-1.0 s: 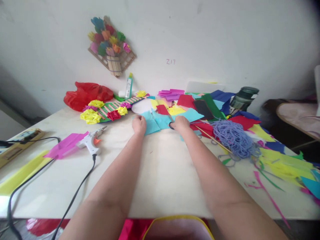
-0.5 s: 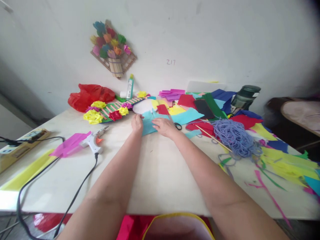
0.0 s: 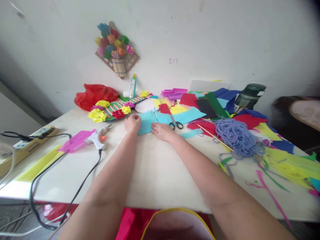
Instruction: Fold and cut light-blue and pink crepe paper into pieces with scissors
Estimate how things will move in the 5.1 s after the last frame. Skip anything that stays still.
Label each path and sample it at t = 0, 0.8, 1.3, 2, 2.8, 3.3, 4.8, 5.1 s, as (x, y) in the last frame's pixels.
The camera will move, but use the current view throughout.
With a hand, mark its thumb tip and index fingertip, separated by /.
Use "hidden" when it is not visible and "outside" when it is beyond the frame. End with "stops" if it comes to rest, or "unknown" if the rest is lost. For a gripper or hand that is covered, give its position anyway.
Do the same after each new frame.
small light-blue crepe paper piece: (146, 123) (145, 124) (143, 121) (148, 129) (133, 125) (127, 123) hidden hidden
left hand: (139, 119)/(139, 118) (144, 122)/(140, 122) (138, 116)/(134, 113) (145, 118)/(143, 117) (130, 111)/(125, 119) (123, 119)/(116, 117) (137, 117)/(137, 123) (140, 113)/(144, 127)
right hand: (152, 131)/(150, 128) (152, 131)/(150, 128) (159, 120)/(159, 115) (154, 121)/(154, 117) (155, 128)/(153, 124) (157, 130)/(157, 132) (158, 126)/(158, 128) (162, 120)/(160, 117)

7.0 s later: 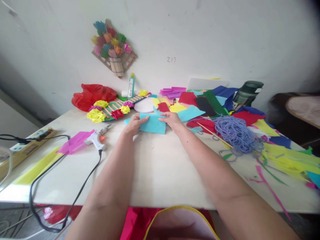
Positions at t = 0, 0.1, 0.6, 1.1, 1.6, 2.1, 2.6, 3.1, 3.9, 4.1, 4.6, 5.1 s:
folded light-blue crepe paper sheet: (153, 124) (152, 125) (152, 123) (157, 112) (150, 115) (153, 115) (153, 117) (153, 117) (152, 119) (152, 119) (151, 118) (158, 111)
left hand: (149, 119)/(150, 118) (148, 118)/(149, 118) (149, 115)/(147, 111) (134, 104)/(138, 111) (144, 114)/(146, 114) (146, 114)/(149, 114) (145, 113)/(145, 118) (146, 111)/(141, 118) (147, 113)/(144, 118) (146, 112)/(140, 119) (144, 110)/(137, 117) (142, 108)/(147, 113)
right hand: (158, 119)/(159, 116) (158, 119)/(160, 117) (157, 117)/(159, 116) (161, 110)/(158, 108) (159, 120)/(154, 118) (163, 108)/(161, 114) (161, 113)/(164, 119) (164, 110)/(161, 117) (164, 110)/(160, 119) (156, 117)/(157, 118) (153, 122)/(155, 119) (159, 120)/(160, 117)

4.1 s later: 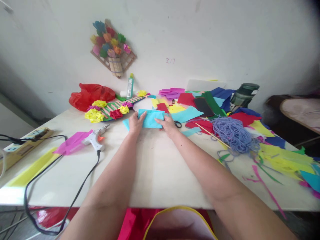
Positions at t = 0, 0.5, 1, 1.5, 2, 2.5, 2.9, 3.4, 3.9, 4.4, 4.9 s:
black-handled scissors: (178, 124) (178, 124) (178, 124) (178, 124) (178, 124) (175, 123) (172, 122) (171, 122) (176, 121) (169, 126) (161, 128)
folded light-blue crepe paper sheet: (151, 119) (150, 118) (157, 111) (156, 117) (153, 118) (152, 118) (152, 121) (152, 122) (149, 121) (143, 119) (143, 118)
left hand: (145, 112)/(139, 119) (143, 110)/(136, 118) (141, 108)/(146, 113) (153, 121)/(152, 123) (150, 119)/(149, 120) (149, 119)/(148, 120) (148, 120)/(147, 119) (149, 119)/(149, 118) (146, 119)/(147, 117) (140, 119)/(139, 117) (140, 119)/(139, 118)
right hand: (155, 117)/(156, 118) (152, 122)/(154, 119) (158, 121)/(159, 117) (154, 126)/(156, 120) (157, 120)/(157, 122) (167, 118)/(165, 120) (177, 123)/(176, 122) (173, 125)/(173, 122) (177, 122)/(178, 116) (164, 127)/(166, 124) (163, 135)/(163, 129)

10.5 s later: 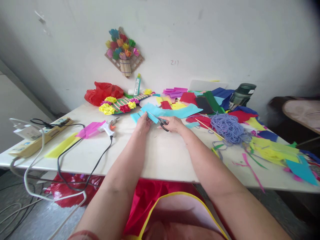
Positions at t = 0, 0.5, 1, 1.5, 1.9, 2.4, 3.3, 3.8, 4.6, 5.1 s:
right hand: (160, 127)/(159, 118) (159, 127)/(160, 124) (160, 126)/(161, 125) (159, 127)/(161, 118) (158, 126)/(160, 120) (159, 125)/(160, 122) (158, 124)/(162, 118) (158, 125)/(159, 116) (159, 124)/(161, 121) (158, 124)/(161, 119)

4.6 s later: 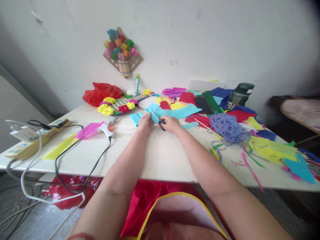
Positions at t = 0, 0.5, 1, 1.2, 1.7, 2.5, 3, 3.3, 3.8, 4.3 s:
black-handled scissors: (158, 119) (158, 119) (159, 118) (159, 118) (159, 117) (159, 116) (159, 115) (158, 114) (159, 114) (177, 112)
right hand: (158, 124)/(160, 121) (157, 124)/(161, 120) (157, 123)/(162, 119) (157, 123)/(162, 119) (158, 122)/(162, 119) (157, 122)/(162, 116) (157, 120)/(162, 115) (157, 119)/(161, 114) (157, 120)/(162, 113) (173, 115)/(179, 114)

